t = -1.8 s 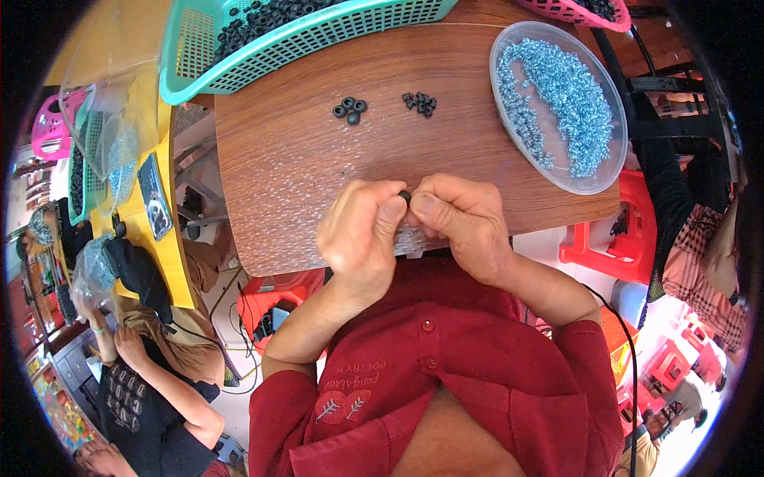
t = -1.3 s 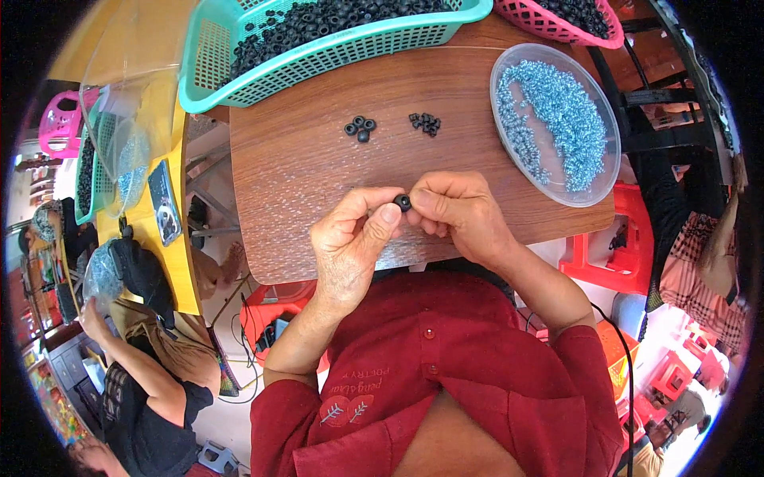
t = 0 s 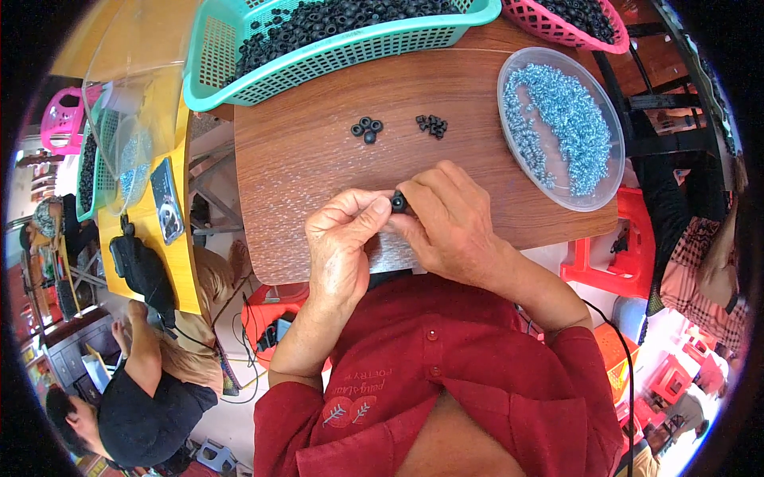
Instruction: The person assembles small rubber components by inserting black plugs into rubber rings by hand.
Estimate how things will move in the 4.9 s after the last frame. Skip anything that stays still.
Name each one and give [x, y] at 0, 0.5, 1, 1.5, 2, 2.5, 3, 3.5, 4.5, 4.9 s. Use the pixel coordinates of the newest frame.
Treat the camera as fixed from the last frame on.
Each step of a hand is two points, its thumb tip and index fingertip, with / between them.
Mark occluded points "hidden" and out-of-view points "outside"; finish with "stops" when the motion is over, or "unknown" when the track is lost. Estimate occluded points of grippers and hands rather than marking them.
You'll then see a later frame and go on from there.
left hand: [379, 201]/[385, 194] [378, 205]/[391, 212] [372, 210]/[386, 211] [379, 217]/[385, 209] [392, 217]/[395, 210] [380, 199]/[397, 199] [388, 209]/[390, 205] [398, 208]/[389, 203] [383, 193]/[392, 197] [383, 194]/[392, 207]
right hand: [399, 221]/[408, 202] [399, 218]/[406, 206] [388, 216]/[394, 202] [395, 221]/[385, 194] [413, 215]/[406, 203] [411, 199]/[406, 195] [407, 209]/[408, 198] [405, 208]/[414, 208] [402, 218]/[407, 189] [400, 215]/[405, 191]

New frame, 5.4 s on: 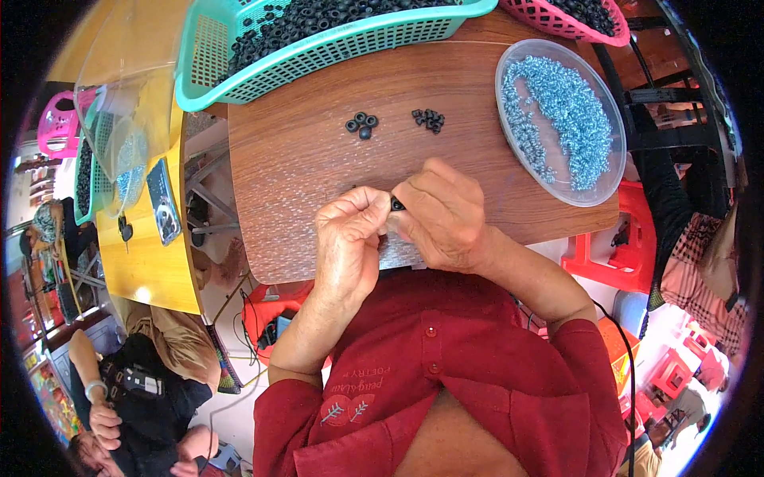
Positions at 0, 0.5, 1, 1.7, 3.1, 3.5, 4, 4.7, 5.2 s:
black rubber ring: [352, 125] [352, 125] [352, 125] [349, 123] [418, 199] [407, 199] [423, 200] [423, 198] hidden
left hand: [381, 198]/[388, 206] [374, 197]/[383, 200] [376, 193]/[388, 199] [345, 133]/[341, 117] [409, 200]/[416, 189] [407, 202]/[410, 194] [426, 201]/[429, 190] [424, 197]/[428, 190] unknown
right hand: [395, 216]/[408, 207] [397, 213]/[399, 193] [405, 207]/[414, 198] [581, 9]/outside [436, 202]/[433, 191] [481, 189]/[485, 176] [584, 165]/[586, 154] [567, 163]/[568, 151] [553, 160]/[553, 152]

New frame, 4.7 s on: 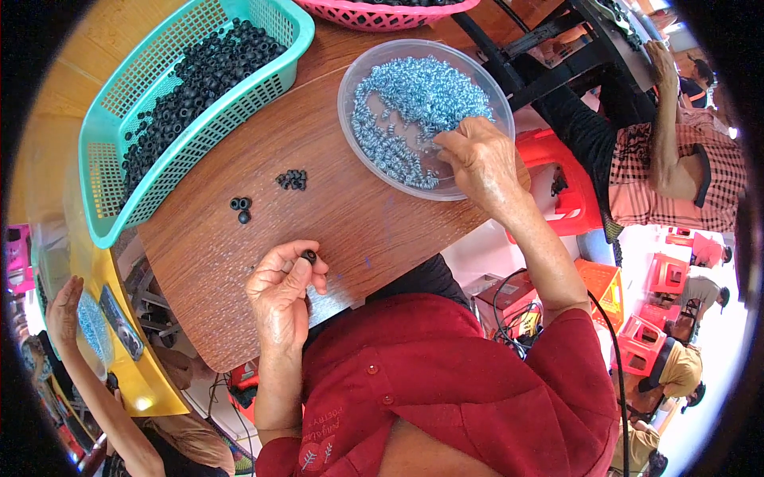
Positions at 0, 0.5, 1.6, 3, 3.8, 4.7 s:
black rubber ring: [308, 258] hidden [304, 272] [270, 267] [270, 262] [277, 259]
right hand: [447, 156]/[443, 144] [433, 158]/[430, 151] [322, 268]/[328, 263] [272, 180]/[272, 172] [280, 241]/[277, 241] [289, 246]/[290, 249]

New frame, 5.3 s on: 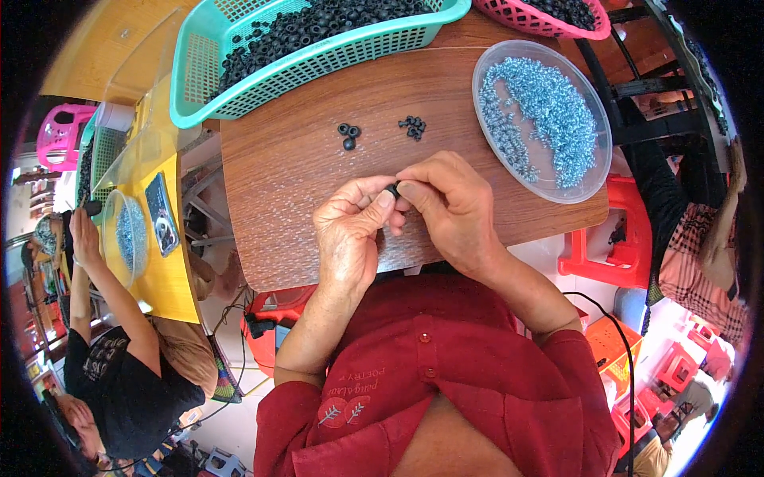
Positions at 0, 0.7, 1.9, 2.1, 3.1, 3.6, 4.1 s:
left hand: [388, 195]/[391, 182] [382, 198]/[386, 188] [380, 199]/[394, 200] [382, 203]/[395, 204] [373, 203]/[388, 201] [369, 201]/[382, 195] [373, 203]/[381, 191]
right hand: [409, 193]/[409, 182] [403, 209]/[406, 183] [402, 209]/[406, 190] [399, 211]/[403, 192] [396, 213]/[396, 186] [390, 207]/[389, 186] [387, 211]/[385, 180]

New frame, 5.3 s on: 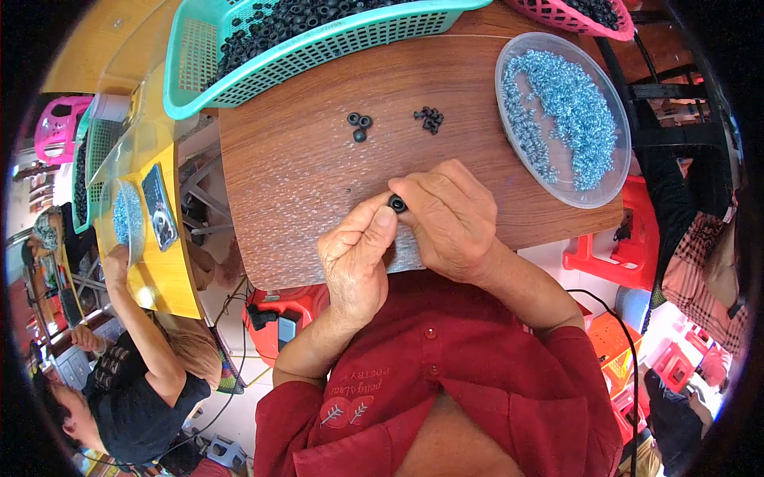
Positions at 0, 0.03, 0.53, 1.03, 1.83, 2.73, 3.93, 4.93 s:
black rubber ring: [359, 135] [359, 135] [359, 135] [364, 133] [413, 186] [448, 202] [454, 193] [399, 181]
small blue translucent piece: hidden hidden hidden hidden hidden hidden [471, 189] [400, 178]
left hand: [387, 213]/[394, 186] [386, 213]/[394, 187] [387, 207]/[395, 190] [367, 144]/[348, 131] [399, 189]/[406, 172] [440, 205]/[444, 193] [447, 200]/[451, 183] [394, 188]/[395, 173]
right hand: [404, 211]/[404, 183] [404, 210]/[404, 183] [405, 204]/[409, 179] outside [444, 194]/[442, 173] [555, 144]/[556, 141] [483, 198]/[475, 181] [438, 178]/[426, 148]

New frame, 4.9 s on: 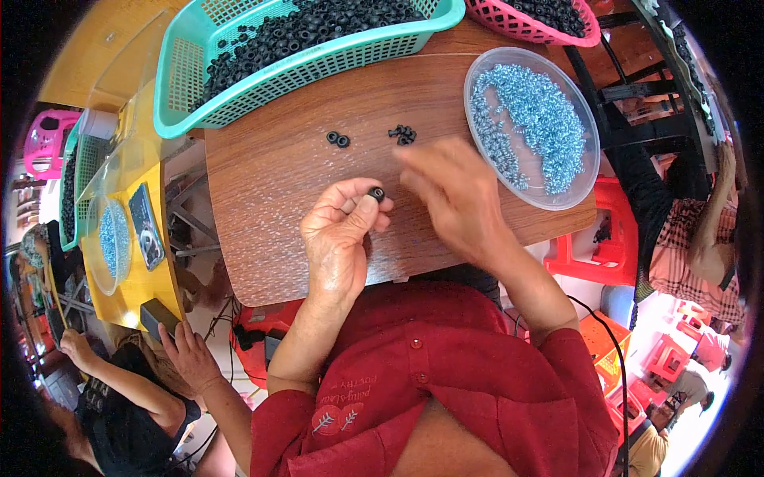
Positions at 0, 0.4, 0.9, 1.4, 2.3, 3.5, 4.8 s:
black rubber ring: [376, 194] [377, 192] [378, 188] [389, 195] [394, 198] stops
small black plug: hidden hidden [383, 172] [396, 187] [401, 191] hidden hidden
right hand: [413, 190]/[400, 162] [383, 140]/[386, 137] [389, 179]/[385, 168] [404, 192]/[397, 180] [412, 199]/[411, 187] [414, 206]/[406, 195] [392, 220]/[400, 195]

